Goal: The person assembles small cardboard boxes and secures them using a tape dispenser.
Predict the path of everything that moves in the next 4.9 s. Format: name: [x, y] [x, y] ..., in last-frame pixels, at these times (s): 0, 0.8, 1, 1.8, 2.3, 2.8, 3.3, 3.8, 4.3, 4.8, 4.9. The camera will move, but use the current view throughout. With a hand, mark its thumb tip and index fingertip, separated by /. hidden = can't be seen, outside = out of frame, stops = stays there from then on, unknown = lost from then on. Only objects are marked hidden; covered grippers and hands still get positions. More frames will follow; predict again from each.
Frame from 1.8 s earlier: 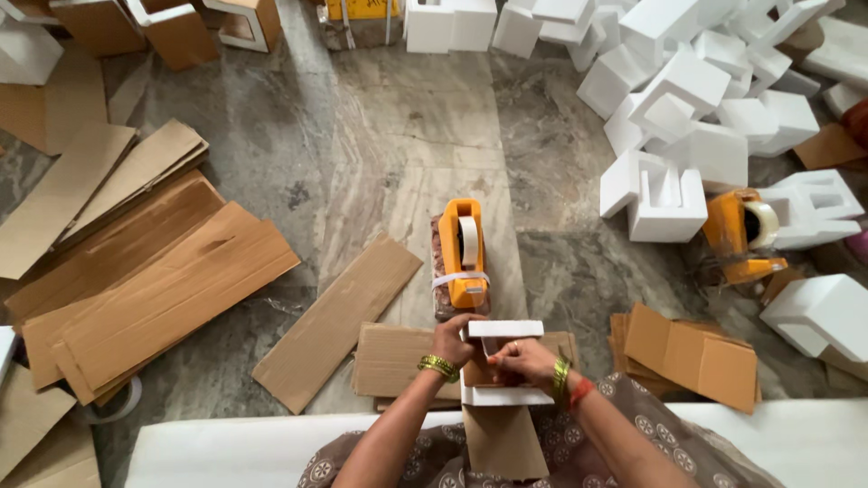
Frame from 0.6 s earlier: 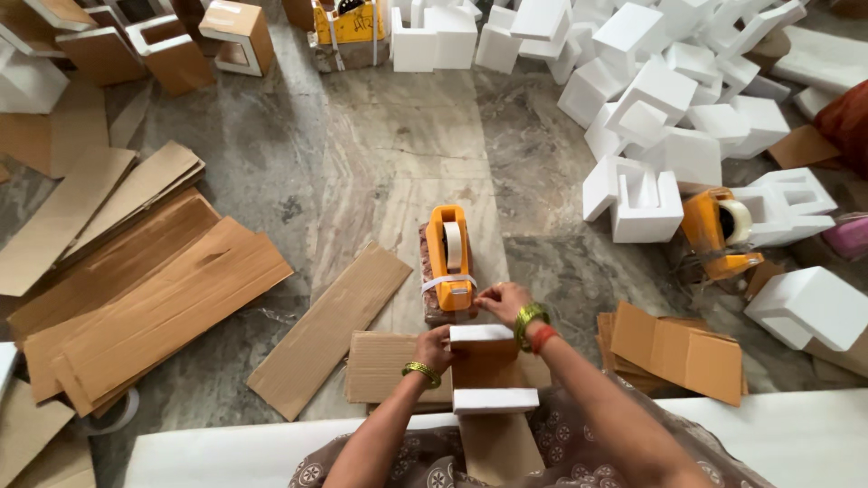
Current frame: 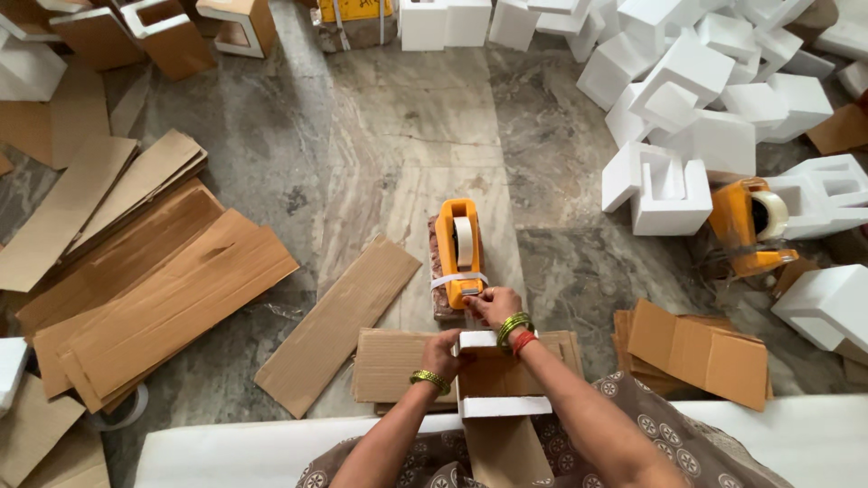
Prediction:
U-shaped foam box covered with cardboard: [500, 375] [503, 373] [507, 377] [515, 361] [501, 359] [486, 370] [477, 365] stops
left hand: [474, 357]/[472, 337] [478, 357]/[468, 335] [479, 361]/[471, 339] [464, 348]/[458, 351] [471, 352]/[463, 309] [457, 336]/[477, 312] [466, 341]/[476, 311] [461, 339]/[475, 316] [453, 341]/[475, 319] stops
right hand: [465, 300]/[472, 309] [477, 302]/[480, 296] [514, 342]/[511, 314] [557, 355]/[552, 331] [527, 396]/[534, 393] [497, 330]/[483, 310] [485, 273]/[487, 269] [493, 302]/[492, 307] [494, 361]/[494, 359] [490, 343]/[501, 332] [494, 338]/[502, 329]

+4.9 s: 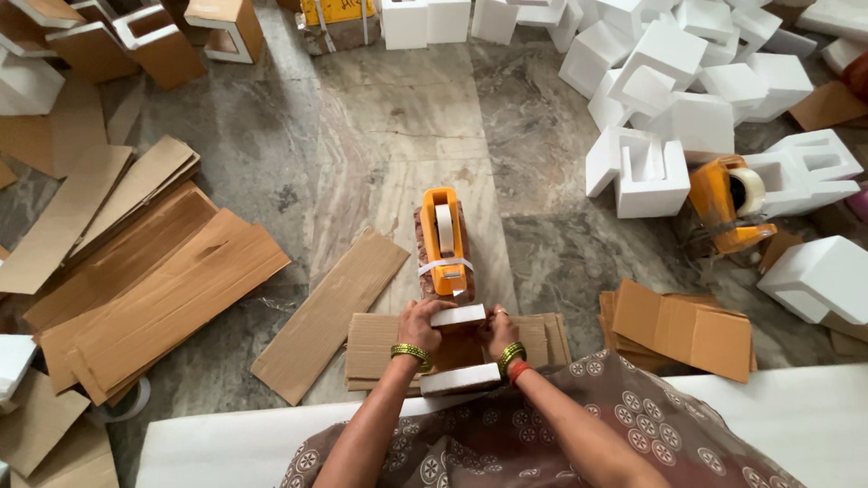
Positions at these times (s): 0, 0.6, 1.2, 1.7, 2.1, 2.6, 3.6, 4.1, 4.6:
U-shaped foam box covered with cardboard: [460, 350] [455, 351] [462, 355] [472, 348] [477, 341] [482, 340] [484, 344] [479, 352] [482, 354]
left hand: [430, 327]/[453, 307] [426, 329]/[449, 309] [435, 330]/[451, 314] [454, 326]/[452, 305] [456, 320]/[454, 297] [451, 320]/[458, 298] [448, 324]/[453, 305] [454, 335]/[453, 316] [457, 336]/[450, 317]
right hand: [479, 324]/[486, 316] [453, 279]/[456, 290] [452, 313]/[466, 310] [475, 265]/[483, 265] [450, 266]/[456, 272] [469, 338]/[474, 346] [477, 334]/[485, 329] [453, 283]/[454, 290] [452, 285]/[460, 292]

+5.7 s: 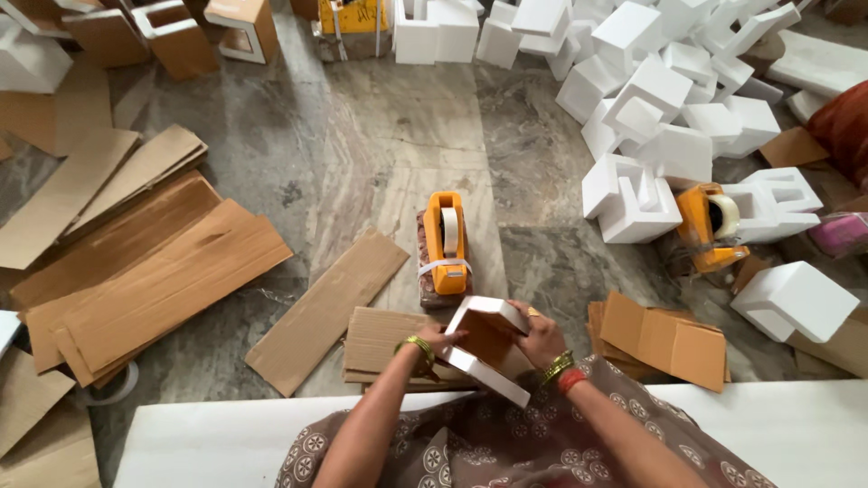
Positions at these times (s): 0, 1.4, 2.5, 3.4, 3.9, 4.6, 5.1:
U-shaped foam box covered with cardboard: [487, 347] [473, 332] [471, 338] [469, 357] [470, 359] [485, 387] [486, 376]
left hand: [461, 338]/[456, 326] [452, 315]/[448, 299] [446, 320]/[448, 303] [447, 339]/[444, 323] [449, 339]/[443, 323] [461, 361]/[461, 339] [477, 348]/[471, 320]
right hand: [505, 334]/[507, 304] [475, 336]/[470, 338] [464, 376]/[462, 361] [466, 290]/[460, 292] [454, 284]/[456, 292] [499, 364]/[504, 354] [482, 355]/[483, 335]

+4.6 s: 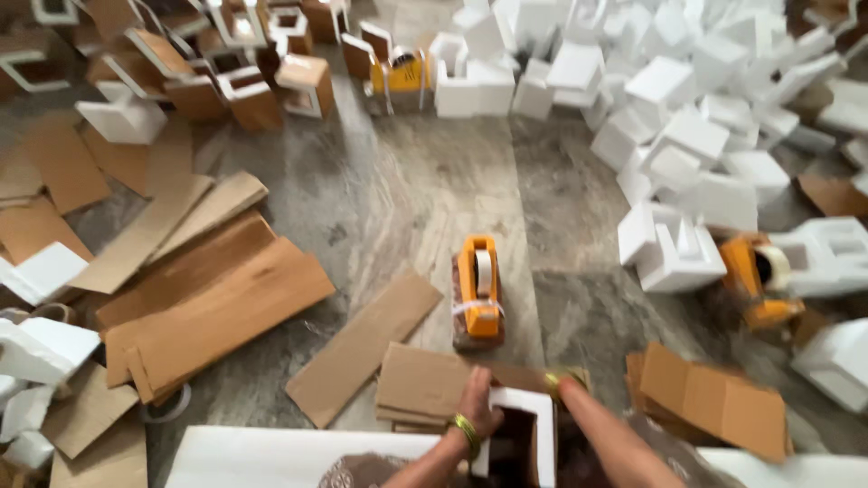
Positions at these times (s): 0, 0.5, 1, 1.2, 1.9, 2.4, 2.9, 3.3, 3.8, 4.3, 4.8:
U-shaped foam box covered with cardboard: [518, 434] [519, 421] [355, 50] hidden hidden hidden hidden hidden hidden hidden hidden
white U-shaped foam block: [679, 258] [679, 258] [679, 258] [681, 254] [685, 245] [601, 303] [576, 345] [578, 345] [579, 352] [527, 373] [490, 381]
long tan cardboard strip: [475, 388] [475, 388] [475, 388] [475, 388] [486, 381] [490, 390] [482, 393] [488, 394] [490, 397] [478, 386] [481, 389]
left hand: [495, 405]/[495, 382] [511, 392]/[506, 363] [421, 335]/[414, 324] [415, 336]/[410, 324] [418, 363]/[400, 339] [412, 359]/[397, 344] [407, 359]/[393, 347] [407, 360]/[393, 350] [405, 362]/[394, 353] [408, 364]/[394, 358] [408, 376]/[398, 362]
right hand: [533, 411]/[538, 400] [516, 400]/[517, 379] [472, 202]/[471, 191] [517, 107]/[519, 99] [653, 266]/[690, 241] [604, 333]/[620, 323] [557, 354]/[566, 355] [552, 340]/[584, 318] [553, 358]/[552, 316] [500, 379]/[519, 345] [459, 387]/[474, 364]

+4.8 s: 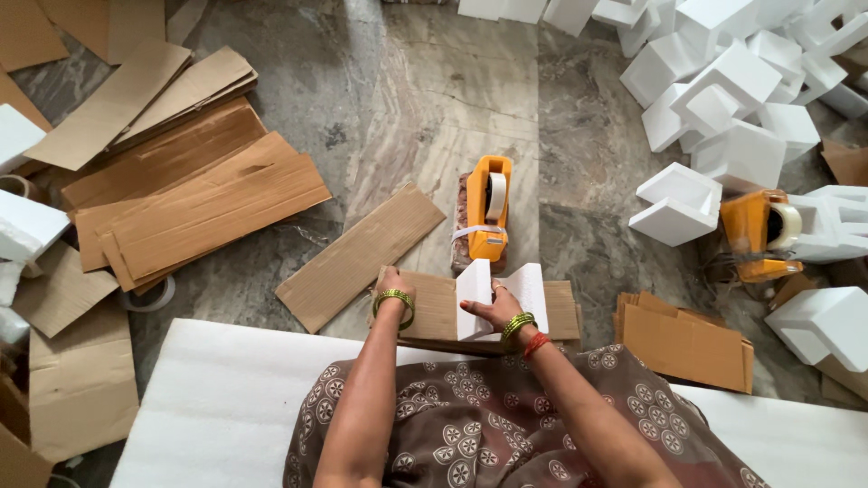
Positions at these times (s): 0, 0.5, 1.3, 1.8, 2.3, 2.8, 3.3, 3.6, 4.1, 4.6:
white U-shaped foam block: [500, 301] [494, 295] [501, 295] [498, 297] [493, 310] [506, 294] [529, 287] stops
left hand: [407, 288]/[398, 273] [470, 283]/[451, 267] [479, 295]/[457, 260] [475, 290]/[457, 257] [490, 284]/[494, 264] [497, 341]/[510, 261] [499, 338]/[523, 262] stops
right hand: [463, 304]/[479, 283] [457, 308]/[469, 278] [560, 304]/[578, 294] [541, 309]/[540, 279] [512, 336]/[518, 317] [511, 332]/[516, 309] [685, 343]/[687, 299] [687, 347]/[689, 317] [687, 331]/[681, 303] [682, 341]/[693, 314]

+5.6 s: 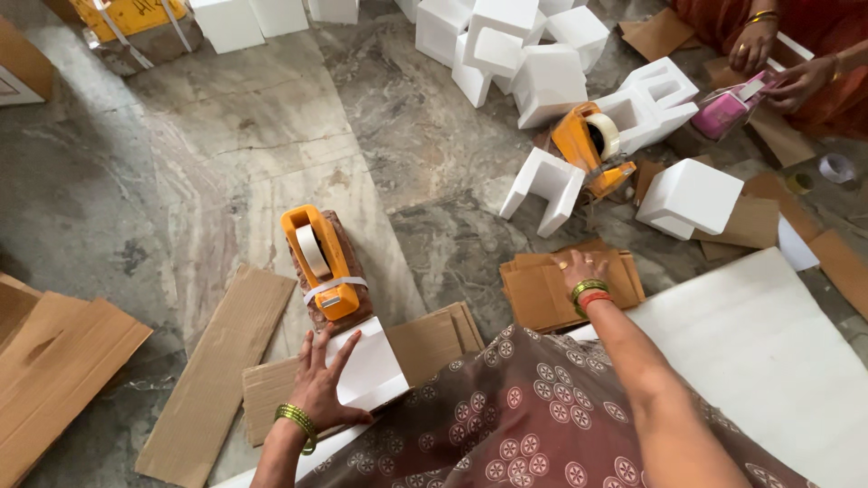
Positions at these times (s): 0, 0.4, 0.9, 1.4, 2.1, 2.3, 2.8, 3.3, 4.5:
creased brown cardboard liner: [572, 287] [576, 288] [509, 267] [540, 330] [542, 331] [542, 330] [544, 334] [544, 333] [534, 335]
creased brown cardboard liner: hidden hidden [567, 313] [567, 313] [567, 313] [567, 313] [567, 313] [567, 313] [508, 270]
right hand: [573, 277]/[555, 254] [570, 261]/[565, 257] [523, 256]/[527, 225] [520, 333]/[516, 288] [515, 337]/[506, 303] [525, 329]/[521, 306] [509, 330]/[506, 300] [512, 324]/[510, 304] [564, 256]/[572, 239]

